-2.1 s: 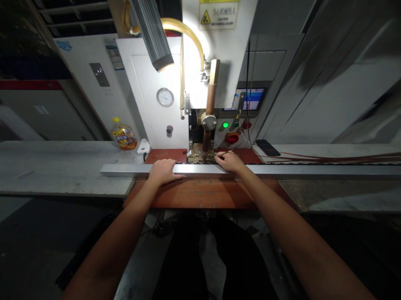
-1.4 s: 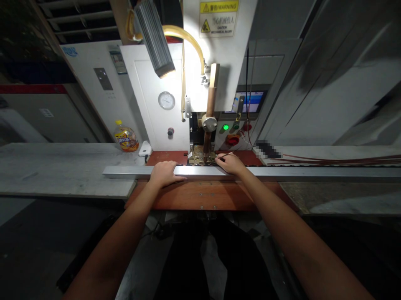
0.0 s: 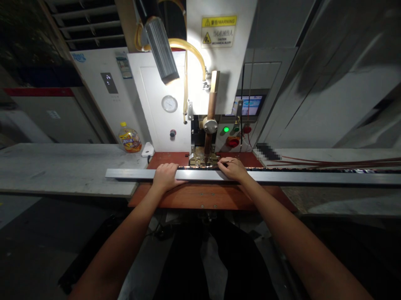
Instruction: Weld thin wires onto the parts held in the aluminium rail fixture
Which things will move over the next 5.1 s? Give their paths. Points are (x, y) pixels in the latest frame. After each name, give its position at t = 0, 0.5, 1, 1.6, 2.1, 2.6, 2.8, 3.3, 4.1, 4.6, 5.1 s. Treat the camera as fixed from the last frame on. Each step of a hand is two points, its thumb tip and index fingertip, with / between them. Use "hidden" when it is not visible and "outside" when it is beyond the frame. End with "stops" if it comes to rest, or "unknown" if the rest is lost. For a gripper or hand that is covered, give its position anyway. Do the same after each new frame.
thin copper wire: (227, 161) (228, 161) (229, 161) (231, 161) (231, 162) (233, 161) (232, 161) (235, 161) (235, 161) (236, 161) (236, 158)
left hand: (186, 180)/(178, 170) (187, 180)/(178, 170) (189, 181)/(180, 170) (191, 181)/(181, 171) (192, 181)/(182, 171) (193, 181)/(184, 170) (194, 181)/(184, 170) stops
right hand: (219, 163)/(217, 166) (219, 163)/(218, 166) (221, 163)/(220, 166) (224, 163)/(221, 166) (224, 162)/(223, 166) (226, 162)/(224, 166) (226, 162)/(225, 167) (228, 162)/(227, 167) (229, 162)/(228, 167) (230, 162)/(228, 166) (229, 159)/(226, 163)

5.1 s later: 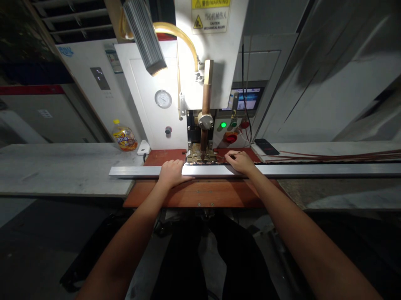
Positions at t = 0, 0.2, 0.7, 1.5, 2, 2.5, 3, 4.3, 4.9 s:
thin copper wire: (233, 154) (233, 155) (232, 154) (231, 153) (231, 153) (225, 151) (220, 152) stops
left hand: (193, 178)/(183, 167) (194, 178)/(183, 168) (193, 177)/(182, 167) (194, 177)/(182, 168) (195, 177)/(183, 168) (195, 177)/(183, 167) (195, 177)/(182, 168) (184, 177)/(176, 156) (184, 177)/(174, 166)
right hand: (226, 155)/(224, 160) (226, 155)/(224, 160) (226, 155)/(224, 160) (225, 154)/(223, 159) (225, 154)/(224, 159) (219, 152)/(218, 157) (214, 155)/(212, 159) stops

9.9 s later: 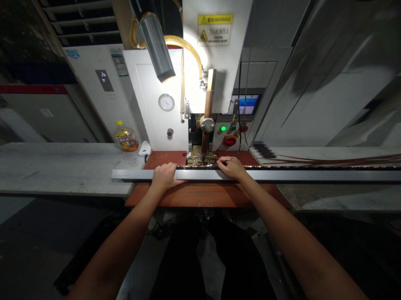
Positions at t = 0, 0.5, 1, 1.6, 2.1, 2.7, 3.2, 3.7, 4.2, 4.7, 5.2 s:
left hand: (186, 180)/(176, 170) (188, 180)/(177, 171) (189, 180)/(179, 170) (190, 180)/(180, 171) (191, 179)/(181, 170) (192, 180)/(183, 170) stops
right hand: (218, 161)/(216, 165) (220, 162)/(218, 165) (221, 161)/(218, 165) (222, 161)/(220, 165) (223, 161)/(222, 166) (225, 160)/(223, 166) (226, 160)/(224, 165) (226, 159)/(224, 164) (226, 158)/(223, 162) stops

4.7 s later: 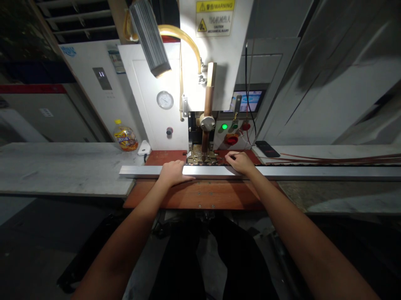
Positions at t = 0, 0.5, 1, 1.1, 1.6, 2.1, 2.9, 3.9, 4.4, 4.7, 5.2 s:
thin copper wire: (233, 154) (232, 154) (228, 154) (226, 154) (223, 153) stops
left hand: (195, 179)/(183, 169) (195, 179)/(183, 169) (195, 178)/(183, 169) (195, 178)/(183, 169) (195, 178)/(183, 168) (195, 178)/(183, 169) (190, 181)/(185, 166) (186, 178)/(178, 167) stops
right hand: (227, 156)/(224, 161) (226, 156)/(224, 160) (225, 155)/(225, 160) (224, 155)/(223, 160) (217, 155)/(217, 160) (215, 158)/(216, 163) stops

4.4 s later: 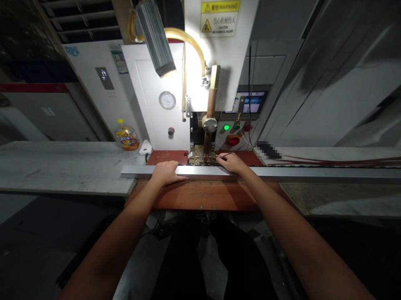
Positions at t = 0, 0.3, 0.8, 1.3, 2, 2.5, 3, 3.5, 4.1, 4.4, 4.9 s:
long aluminium rail fixture: (271, 172) (272, 172) (272, 173) (273, 174) (277, 177) (276, 178) (276, 178) (277, 178) stops
thin copper wire: (224, 155) (223, 155) (224, 156) (225, 157) (227, 160) (227, 160) (228, 161) (230, 161) (232, 161) stops
right hand: (217, 159)/(217, 164) (217, 159)/(217, 164) (217, 159)/(216, 163) (218, 160)/(217, 164) (220, 162)/(218, 165) (220, 162)/(218, 165) (221, 162)/(219, 166) (224, 162)/(221, 166) (226, 162)/(224, 167) stops

